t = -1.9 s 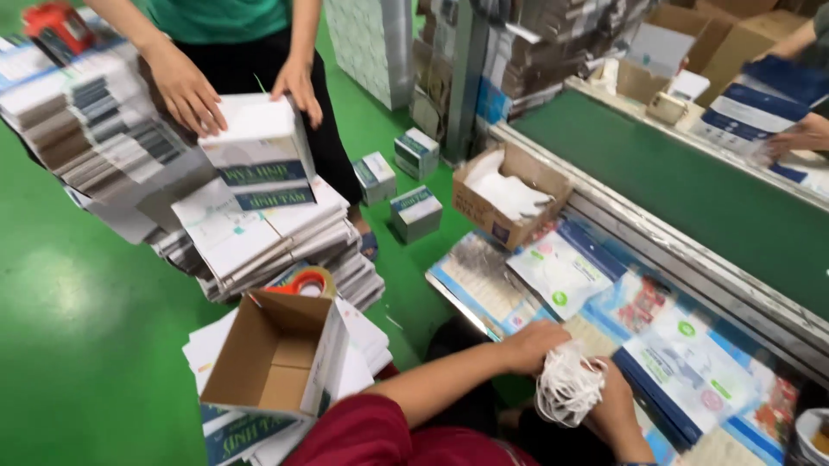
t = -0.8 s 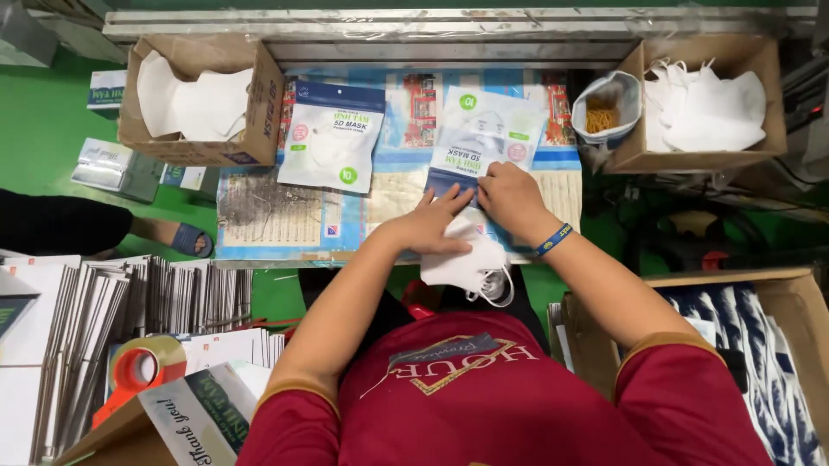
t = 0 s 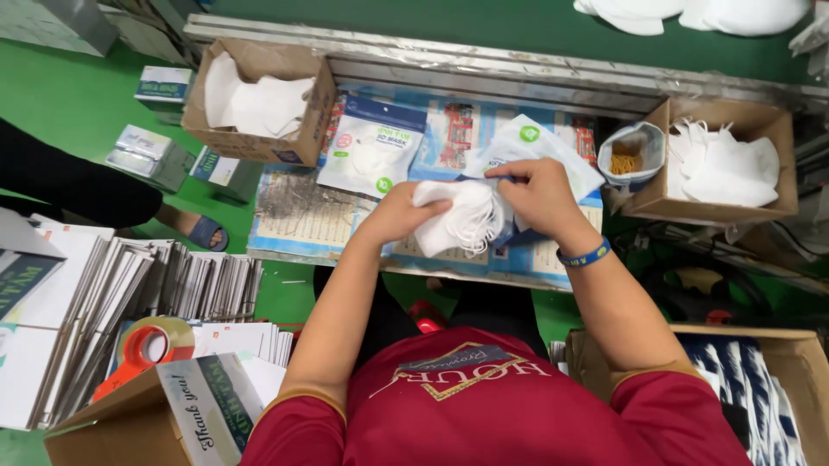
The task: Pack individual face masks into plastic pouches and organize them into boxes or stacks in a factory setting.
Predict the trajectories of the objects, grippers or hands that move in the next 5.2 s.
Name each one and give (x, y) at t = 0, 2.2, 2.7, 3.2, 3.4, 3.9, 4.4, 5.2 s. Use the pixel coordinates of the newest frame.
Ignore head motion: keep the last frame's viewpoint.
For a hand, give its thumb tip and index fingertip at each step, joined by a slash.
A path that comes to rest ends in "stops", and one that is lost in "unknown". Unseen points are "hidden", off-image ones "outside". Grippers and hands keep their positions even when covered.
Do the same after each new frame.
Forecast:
white and navy mask pouch: (534, 168) hidden hidden (461, 212) (418, 179) (352, 129) stops
white and navy mask pouch: hidden (490, 191) (490, 191) (490, 191) (490, 191) (491, 181) (513, 193) (493, 152)
left hand: (448, 208)/(453, 195) (425, 281)/(434, 274) (422, 272)/(425, 275) (423, 252)/(412, 209) (386, 207)/(361, 171) (379, 172)/(369, 134) (394, 241)/(389, 220) (467, 17)/outside

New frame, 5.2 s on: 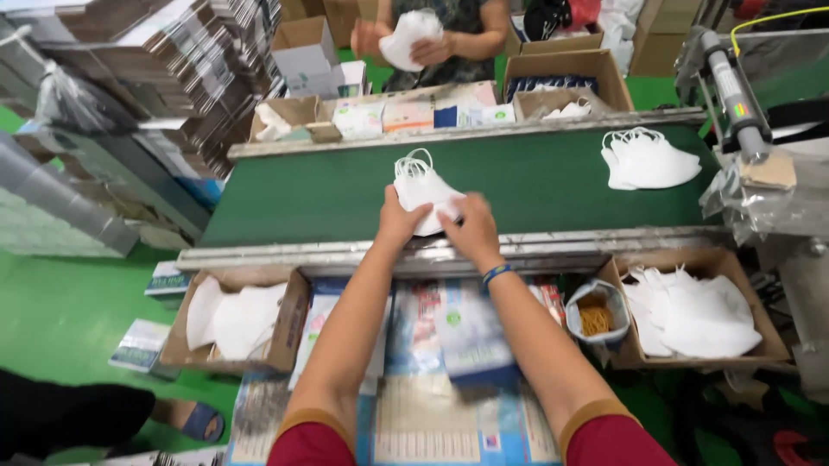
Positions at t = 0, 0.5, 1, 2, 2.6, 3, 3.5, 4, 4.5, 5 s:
white and navy mask pouch: (475, 330) (463, 334) (463, 334) (442, 344) (478, 391) (473, 391) outside outside outside (401, 423)
stack of white face masks: (425, 197) (410, 461) outside (458, 441) (417, 445) (397, 454) hidden hidden hidden hidden
left hand: (431, 213)/(401, 190) (417, 449)/(394, 391) outside/(397, 430) (477, 420)/(464, 359) (418, 399)/(430, 379) (412, 398)/(412, 380) (447, 430)/(454, 419) outside outside (389, 421)/(346, 373)
right hand: (446, 212)/(455, 203) (431, 441)/(424, 411) outside/(425, 432) (461, 357)/(464, 348) (467, 350)/(462, 343) (435, 385)/(435, 362) (435, 465)/(423, 434) unknown

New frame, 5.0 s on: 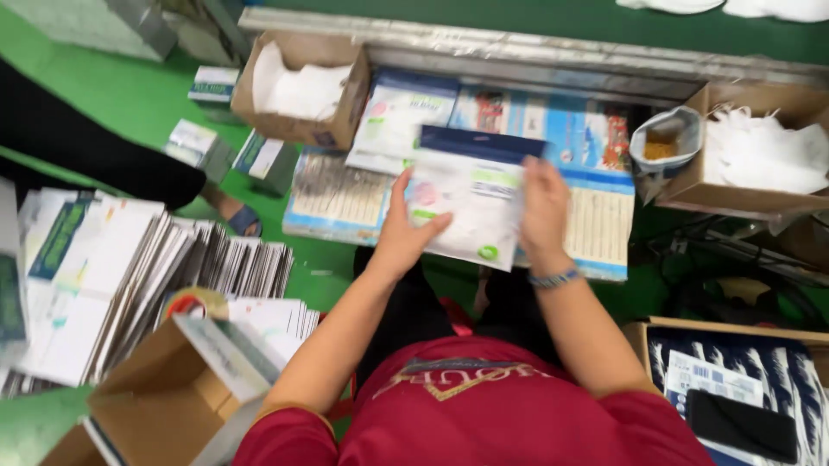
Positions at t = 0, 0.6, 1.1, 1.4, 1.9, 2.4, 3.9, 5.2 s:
white and navy mask pouch: (471, 197) (415, 134) hidden hidden hidden hidden hidden hidden
left hand: (443, 216)/(407, 168) (432, 180)/(434, 152) (471, 237)/(470, 218) (465, 239)/(464, 225) (451, 240)/(449, 228) (447, 241)/(442, 228) (464, 235)/(465, 220) (479, 243)/(483, 225)
right hand: (529, 168)/(525, 168) (503, 254)/(520, 227) (787, 446)/(806, 447) outside outside outside outside outside

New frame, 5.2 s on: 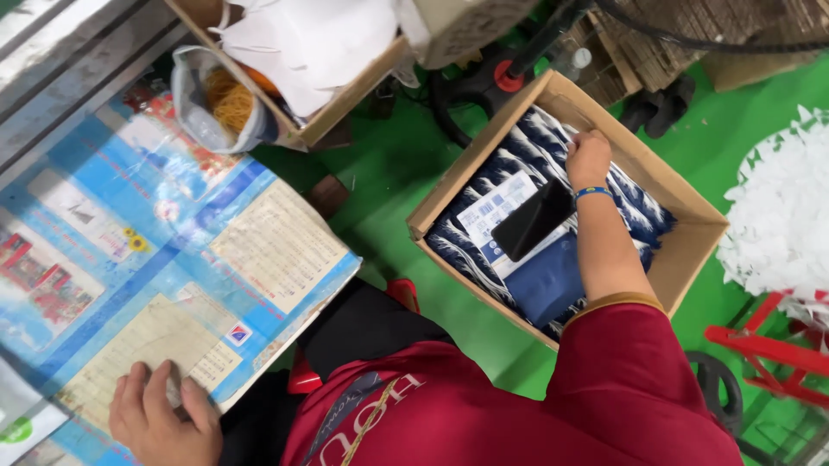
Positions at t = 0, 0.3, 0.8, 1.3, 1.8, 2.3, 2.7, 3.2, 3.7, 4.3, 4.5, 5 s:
bundle of empty mask pouches: (565, 140) (564, 131) (81, 431) (8, 452) outside (8, 387) (69, 332) (12, 347) stops
left hand: (189, 383)/(167, 368) (164, 414)/(122, 401) (166, 369)/(138, 335) (78, 407)/outside outside outside outside (12, 66)/outside outside outside outside outside
right hand: (568, 143)/(574, 143) (587, 151)/(601, 152) (202, 446)/(177, 429) (109, 341)/(93, 312) (161, 415)/(139, 391) (116, 294)/(89, 265) (138, 261)/(135, 230) (128, 281)/(123, 264) (140, 301)/(132, 269) (94, 268)/(73, 183) (23, 421)/outside outside

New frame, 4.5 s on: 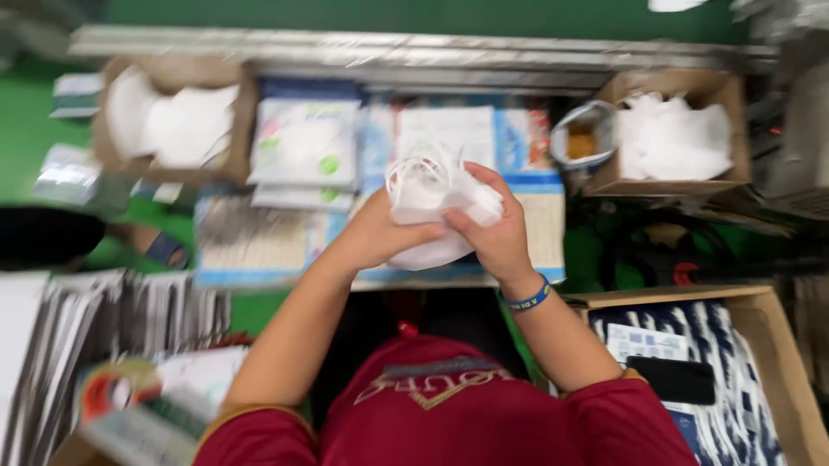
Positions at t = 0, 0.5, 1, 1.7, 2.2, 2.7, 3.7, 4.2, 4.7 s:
stack of white face masks: (434, 210) (317, 271) (366, 288) (469, 227) (453, 245) (434, 245) (373, 289) (447, 308) (443, 308)
single white face mask: hidden hidden hidden (231, 111) (202, 84) (294, 100) hidden hidden hidden
left hand: (437, 231)/(431, 165) (333, 276)/(304, 226) (342, 298)/(336, 261) (229, 141)/(205, 94) (194, 100)/(150, 55) (259, 150)/(245, 139) (368, 297)/(371, 259) (436, 306)/(434, 283) (432, 303)/(436, 293)
right hand: (454, 217)/(469, 166) (327, 277)/(322, 251) (374, 280)/(362, 261) (466, 245)/(467, 214) (452, 258)/(449, 228) (447, 249)/(442, 220) (458, 245)/(457, 234) (453, 225)/(456, 222) (452, 231)/(455, 226)

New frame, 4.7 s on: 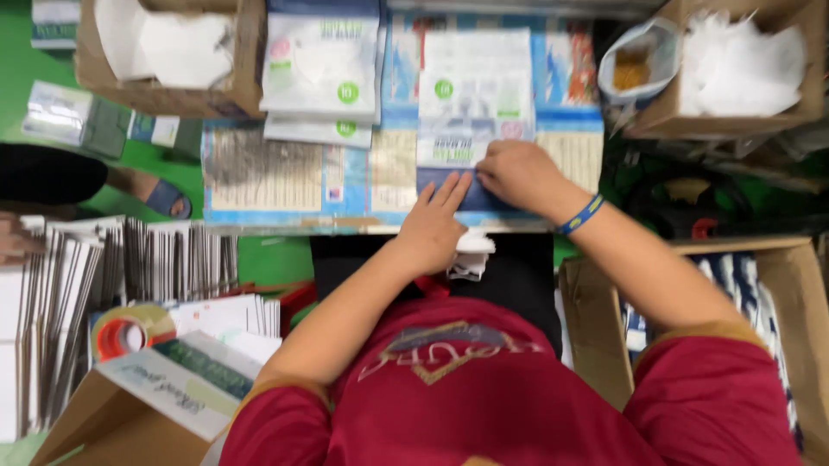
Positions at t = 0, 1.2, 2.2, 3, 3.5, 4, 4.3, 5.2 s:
stack of white face masks: (470, 252) (464, 253) (458, 251) (428, 189) hidden hidden hidden hidden
white and navy mask pouch: (474, 140) (474, 140) (488, 123) (510, 152) (474, 273) (485, 272) (470, 279) (322, 58)
left hand: (455, 249)/(460, 238) (450, 245)/(457, 236) (436, 243)/(442, 228) (441, 189)/(446, 169) (479, 284)/(494, 279) (462, 261)/(446, 216) (429, 251)/(423, 242) (353, 92)/(351, 47)
right hand: (480, 171)/(484, 167) (489, 172)/(496, 172) (469, 140)/(453, 132) (454, 198)/(449, 163) (465, 299)/(448, 250) (479, 257)/(475, 249) (492, 242)/(487, 236) outside

